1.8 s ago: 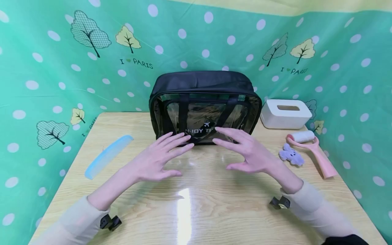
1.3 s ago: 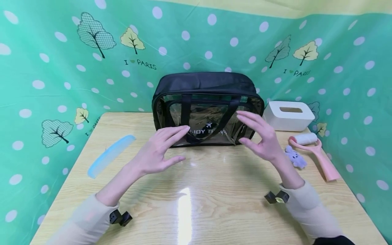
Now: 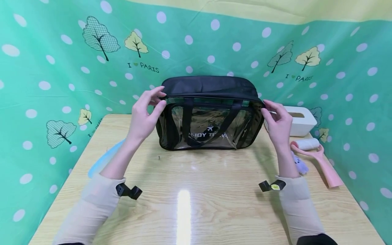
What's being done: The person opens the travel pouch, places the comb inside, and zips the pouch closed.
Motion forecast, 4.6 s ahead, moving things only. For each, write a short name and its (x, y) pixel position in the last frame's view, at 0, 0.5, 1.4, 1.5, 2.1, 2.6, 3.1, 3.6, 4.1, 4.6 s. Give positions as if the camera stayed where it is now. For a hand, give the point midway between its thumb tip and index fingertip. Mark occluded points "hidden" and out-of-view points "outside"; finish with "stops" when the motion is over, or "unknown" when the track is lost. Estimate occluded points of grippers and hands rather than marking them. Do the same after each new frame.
left hand: (161, 94) (151, 90) (152, 104) (153, 106) (154, 113) (151, 116) (148, 113) (147, 110) (145, 103) (147, 97)

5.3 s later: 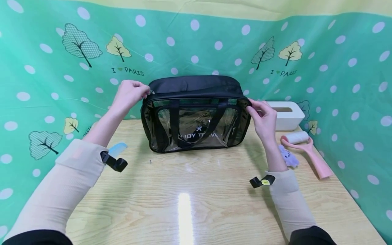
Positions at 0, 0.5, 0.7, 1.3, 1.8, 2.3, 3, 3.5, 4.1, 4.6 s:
left hand: (145, 91) (149, 88) (154, 86) (164, 82) (176, 80) (184, 78) (199, 75) (208, 75) (221, 75) (231, 75)

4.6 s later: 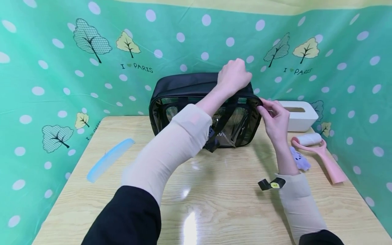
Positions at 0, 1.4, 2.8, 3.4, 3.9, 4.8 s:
left hand: (243, 73) (239, 73) (153, 80) (127, 110) (111, 129) (109, 153)

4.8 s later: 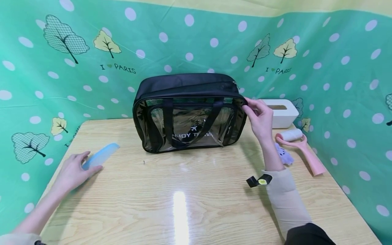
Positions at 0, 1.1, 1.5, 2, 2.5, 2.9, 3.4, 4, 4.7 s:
light blue comb: (96, 161) (95, 161) (96, 160) (91, 150) (96, 130) (95, 115) (103, 102) (122, 81) (151, 72)
left hand: (90, 159) (89, 163) (89, 162) (85, 150) (90, 131) (90, 118) (95, 105) (115, 86) (143, 73)
right hand: (242, 101) (242, 101) (242, 101) (243, 101) (247, 97) (245, 83) (230, 68) (210, 76) (207, 86)

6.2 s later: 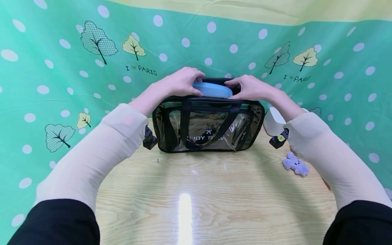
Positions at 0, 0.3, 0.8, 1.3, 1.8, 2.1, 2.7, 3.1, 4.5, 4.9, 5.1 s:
light blue comb: (209, 90) (210, 91) (211, 131) stops
left hand: (202, 85) (203, 85) (201, 81) (202, 80) (207, 77) (212, 75) (228, 76) (239, 79) (255, 90) (255, 84) (252, 84)
right hand: (225, 90) (225, 90) (224, 90) (224, 87) (240, 76) (253, 82) (258, 101) (258, 109) stops

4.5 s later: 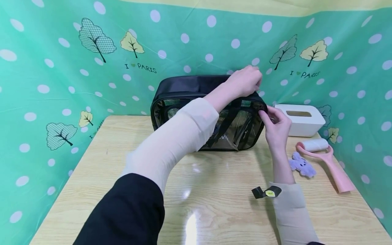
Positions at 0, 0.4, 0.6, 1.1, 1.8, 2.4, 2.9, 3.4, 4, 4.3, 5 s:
left hand: (258, 88) (258, 80) (254, 81) (245, 78) (235, 79) (227, 78) (220, 78) (210, 75) (194, 75) (187, 74) (171, 81)

